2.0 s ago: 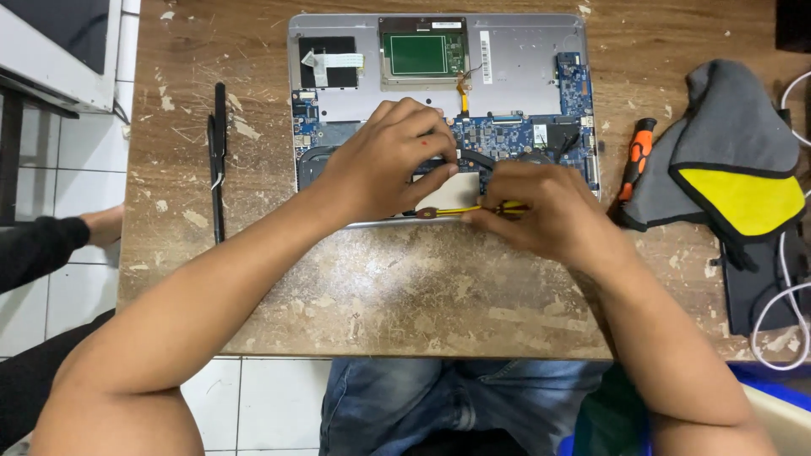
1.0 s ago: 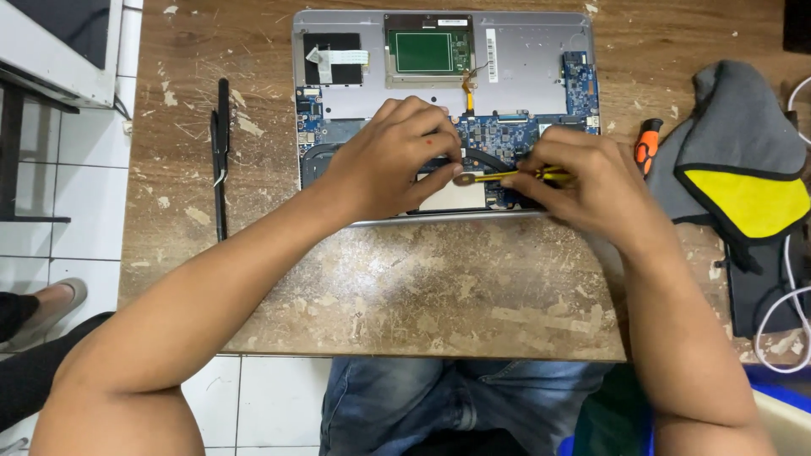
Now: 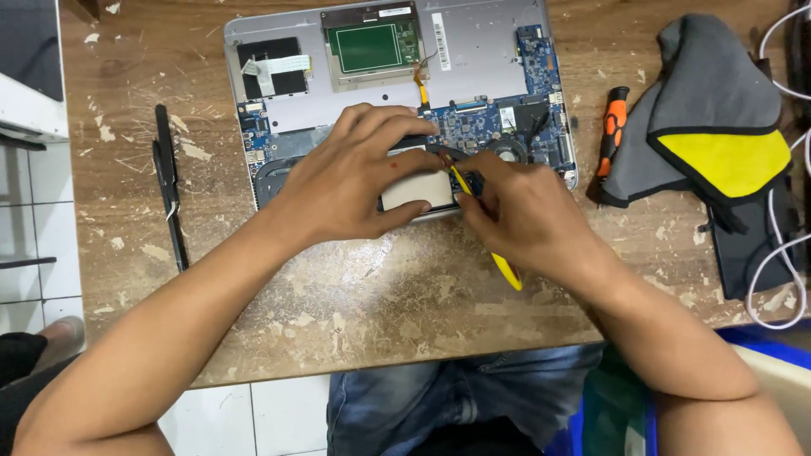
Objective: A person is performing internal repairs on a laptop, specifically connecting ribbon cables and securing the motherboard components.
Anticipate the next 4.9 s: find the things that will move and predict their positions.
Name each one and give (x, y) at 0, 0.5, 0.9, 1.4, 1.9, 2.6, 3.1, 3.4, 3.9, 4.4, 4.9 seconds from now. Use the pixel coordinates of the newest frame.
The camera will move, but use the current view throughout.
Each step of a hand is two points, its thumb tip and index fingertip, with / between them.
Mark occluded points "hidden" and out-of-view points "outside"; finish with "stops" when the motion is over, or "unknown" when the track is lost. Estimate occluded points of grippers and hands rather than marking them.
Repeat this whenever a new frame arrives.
yellow and red toothbrush: (482, 219) (473, 239) (477, 255) (475, 258) (472, 262) (471, 246) (477, 246) (478, 251) (477, 245) (483, 259) (479, 246)
left hand: (426, 213)/(439, 168) (427, 212)/(445, 165) (425, 212)/(441, 163) (427, 205)/(436, 166) (425, 203)/(433, 166) (419, 196)/(428, 170) stops
right hand: (468, 199)/(462, 173) (458, 216)/(468, 191) (458, 233)/(463, 198) (456, 231)/(463, 205) (452, 234)/(467, 211) (453, 216)/(459, 201) (460, 208)/(459, 199) (460, 217)/(460, 209) (459, 209)/(461, 200) (465, 222)/(466, 213) (461, 212)/(465, 199)

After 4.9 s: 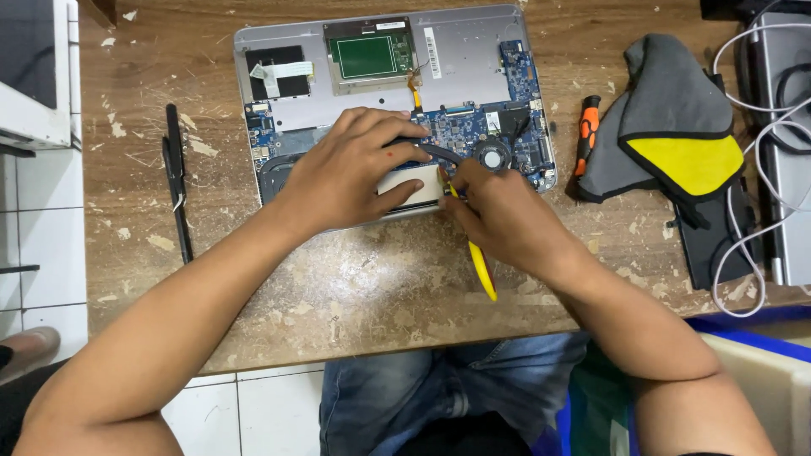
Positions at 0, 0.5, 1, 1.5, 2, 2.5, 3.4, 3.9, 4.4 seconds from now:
yellow and red toothbrush: (469, 234) (471, 251) (466, 246) (469, 251) (468, 243) (463, 234) (475, 228) (466, 233) (467, 247)
right hand: (452, 203)/(456, 191) (456, 218)/(459, 209) (454, 212)/(456, 199) (454, 223)/(461, 211) (455, 208)/(456, 198) (448, 201)/(453, 188) (454, 194)/(457, 190) (453, 199)/(455, 191) (454, 209)/(459, 201)

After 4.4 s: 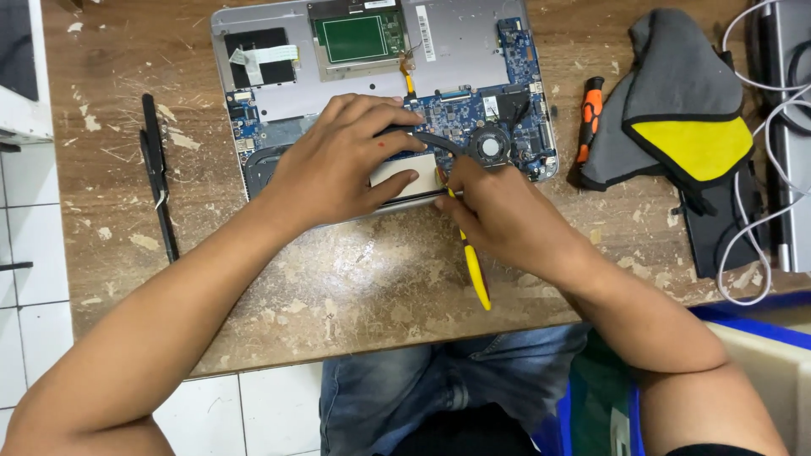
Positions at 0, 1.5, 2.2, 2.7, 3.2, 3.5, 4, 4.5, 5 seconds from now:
yellow and red toothbrush: (465, 239) (481, 151) (476, 145) (448, 159) (438, 172) (437, 176) (438, 182) (441, 169) (406, 221)
left hand: (410, 175)/(417, 154) (409, 165)/(391, 161) (402, 149)/(398, 147) (393, 134)/(395, 135) (390, 134)/(391, 136) (390, 135)/(391, 136) (395, 138)/(389, 139) (391, 135)/(388, 140) (370, 103)/(376, 117)
right hand: (451, 200)/(456, 191) (452, 143)/(466, 138) (445, 142)/(483, 149) (401, 154)/(448, 165) (394, 171)/(435, 175) (400, 173)/(437, 175) (406, 184)/(443, 179) (411, 168)/(435, 163) (386, 214)/(365, 190)

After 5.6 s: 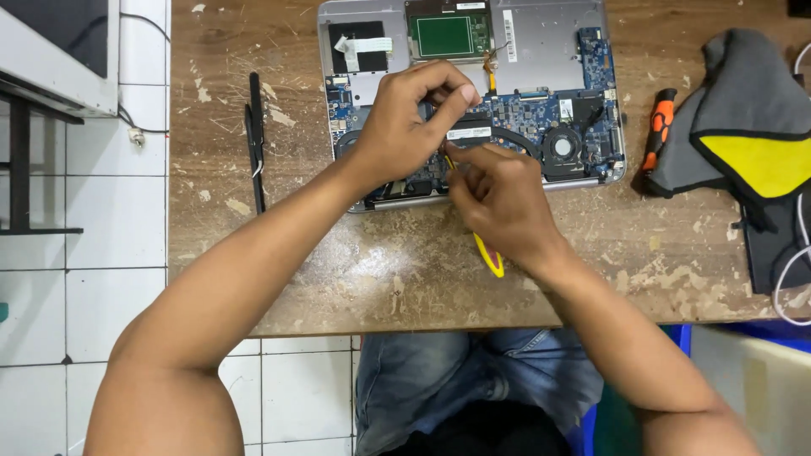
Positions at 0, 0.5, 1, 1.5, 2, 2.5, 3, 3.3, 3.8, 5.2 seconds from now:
yellow and red toothbrush: (471, 213) (457, 218) (460, 241) (464, 241) (462, 249) (454, 229) (457, 233) (456, 223) (464, 250) (482, 222)
left hand: (473, 91)/(475, 104) (468, 96)/(471, 108) (469, 97)/(468, 109) (468, 101)/(469, 112) (469, 101)/(466, 115) stops
right hand: (452, 175)/(441, 151) (443, 178)/(437, 186) (449, 205)/(443, 181) (454, 206)/(449, 182) (449, 211)/(443, 194) (442, 192)/(437, 177) (446, 195)/(440, 176) (446, 185)/(441, 170) (450, 212)/(447, 194) (471, 186)/(462, 165)

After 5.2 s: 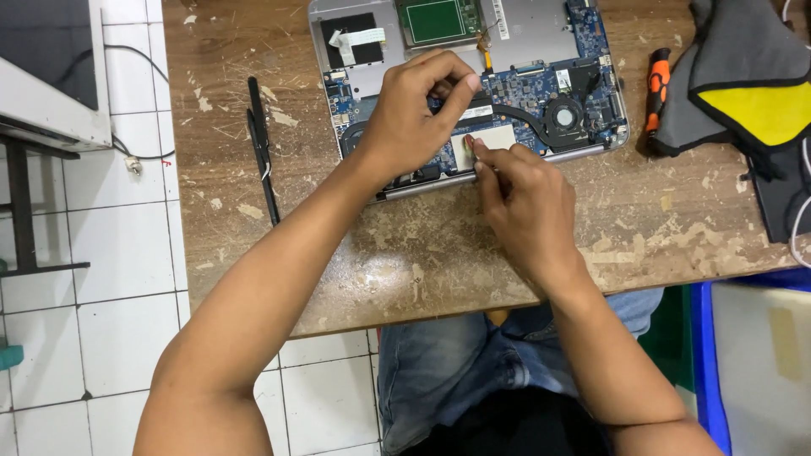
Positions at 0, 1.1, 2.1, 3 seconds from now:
yellow and red toothbrush: (498, 199) (491, 195) (540, 198) (507, 211)
right hand: (484, 165)/(471, 146) (471, 156)/(466, 163) (520, 166)/(516, 145) (489, 181)/(477, 152)

